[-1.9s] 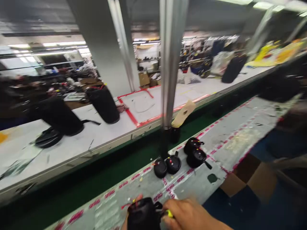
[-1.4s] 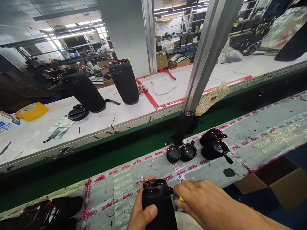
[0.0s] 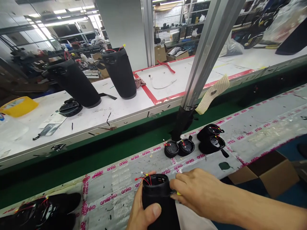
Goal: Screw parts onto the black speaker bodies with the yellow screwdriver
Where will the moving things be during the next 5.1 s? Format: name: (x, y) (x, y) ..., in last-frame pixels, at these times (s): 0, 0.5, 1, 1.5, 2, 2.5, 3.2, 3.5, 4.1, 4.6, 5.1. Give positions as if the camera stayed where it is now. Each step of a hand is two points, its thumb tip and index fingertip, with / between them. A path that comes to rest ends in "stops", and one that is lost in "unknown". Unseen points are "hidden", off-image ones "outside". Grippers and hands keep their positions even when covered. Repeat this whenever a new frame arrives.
black cylindrical speaker body: (160, 202) (158, 202) (159, 204) (160, 207) (157, 204) (159, 205) (157, 204) (157, 204) (157, 205) (155, 205) (154, 206)
yellow and black screwdriver: (178, 193) (176, 194) (177, 194) (177, 195) (176, 193) (175, 194) (175, 185) (174, 187) (176, 190) (179, 190) (174, 194)
left hand: (155, 203)/(151, 174) (162, 201)/(152, 172) (164, 201)/(153, 174) (167, 198)/(154, 175) (160, 195)/(149, 175) (163, 198)/(149, 176) (151, 197)/(151, 174) (156, 199)/(157, 176) (164, 201)/(153, 175) (150, 197)/(156, 179) (154, 198)/(154, 179)
right hand: (175, 194)/(176, 194) (171, 193)/(174, 194) (174, 194)/(175, 195) (180, 194)/(181, 201) (174, 191)/(173, 194) (176, 191)/(175, 196) (172, 187)/(170, 189) (172, 189)/(173, 191) (174, 190)/(175, 194) (172, 192)/(172, 195) (172, 195)/(172, 197)

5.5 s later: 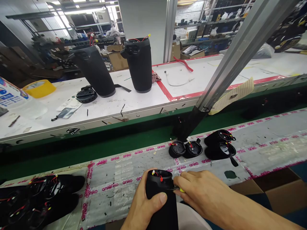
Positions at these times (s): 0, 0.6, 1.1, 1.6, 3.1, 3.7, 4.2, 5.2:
black cylindrical speaker body: (162, 199) (162, 200) (161, 199) (160, 199) (157, 198) (154, 196) (152, 197) (148, 198)
yellow and black screwdriver: (181, 190) (179, 191) (181, 198) (178, 192) (171, 186) (167, 190) (164, 192) (182, 189)
left hand: (166, 194)/(161, 175) (166, 195)/(156, 170) (161, 192)/(158, 171) (165, 192)/(153, 169) (151, 184)/(147, 168) (152, 186)/(143, 168) (154, 188)/(139, 171) (136, 179)/(142, 183)
right hand: (179, 189)/(179, 191) (177, 189)/(179, 191) (174, 192)/(173, 192) (174, 189)/(176, 191) (168, 189)/(167, 191) (165, 190)/(164, 195) (166, 191)/(165, 196) (180, 189)/(175, 194)

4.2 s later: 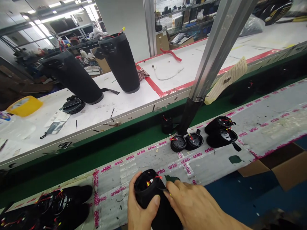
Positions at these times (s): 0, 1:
yellow and black screwdriver: (168, 192) (185, 187)
left hand: (157, 191)/(141, 174) (138, 183)/(147, 186)
right hand: (170, 191)/(170, 196) (183, 188)/(180, 193)

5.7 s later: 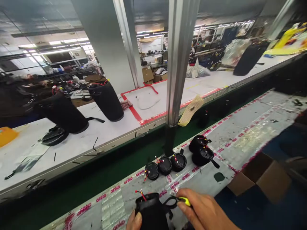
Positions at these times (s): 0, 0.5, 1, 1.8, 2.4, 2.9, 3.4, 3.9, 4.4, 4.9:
black cylindrical speaker body: hidden hidden (151, 229) outside outside outside outside outside outside outside
yellow and black screwdriver: (186, 201) (170, 212) (171, 210) (168, 209) (169, 214) (171, 222) (171, 222) (171, 220) (171, 225) (183, 207)
right hand: (179, 205)/(172, 201) (166, 210)/(169, 212) (167, 207)/(170, 213) (175, 209)/(173, 215) (168, 210)/(168, 217) (166, 218)/(167, 221) (167, 218)/(168, 221) (167, 217)/(169, 221) (188, 225)/outside (171, 210)/(166, 208)

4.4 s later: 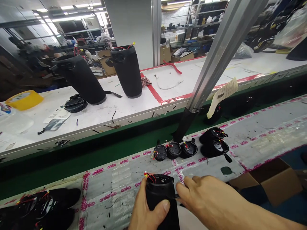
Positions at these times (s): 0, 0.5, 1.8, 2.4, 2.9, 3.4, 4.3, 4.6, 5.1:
black cylindrical speaker body: (162, 202) (159, 199) (169, 197) (152, 200) (151, 201) (148, 201) (149, 203) (154, 202) (153, 204)
yellow and black screwdriver: (179, 197) (200, 186) (184, 185) (171, 195) (163, 196) (162, 196) (176, 198) (168, 195) (167, 195)
left hand: (166, 197)/(152, 174) (165, 191)/(152, 172) (154, 196)/(141, 180) (147, 195)/(141, 171) (149, 194)/(139, 171) (153, 193)/(136, 174) (153, 192)/(138, 170) (165, 197)/(146, 167) (162, 197)/(148, 170)
right hand: (195, 201)/(185, 204) (187, 186)/(180, 184) (179, 184)/(169, 176) (169, 191)/(165, 194) (165, 195)/(163, 198) (168, 195)/(165, 199) (170, 193)/(170, 198) stops

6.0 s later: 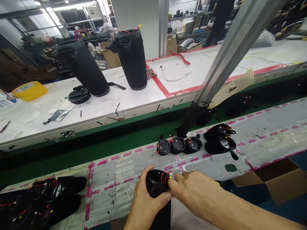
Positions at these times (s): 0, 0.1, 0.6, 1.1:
right hand: (183, 190)/(178, 194) (173, 186)/(173, 188) (174, 184)/(173, 189) (182, 187)/(177, 194)

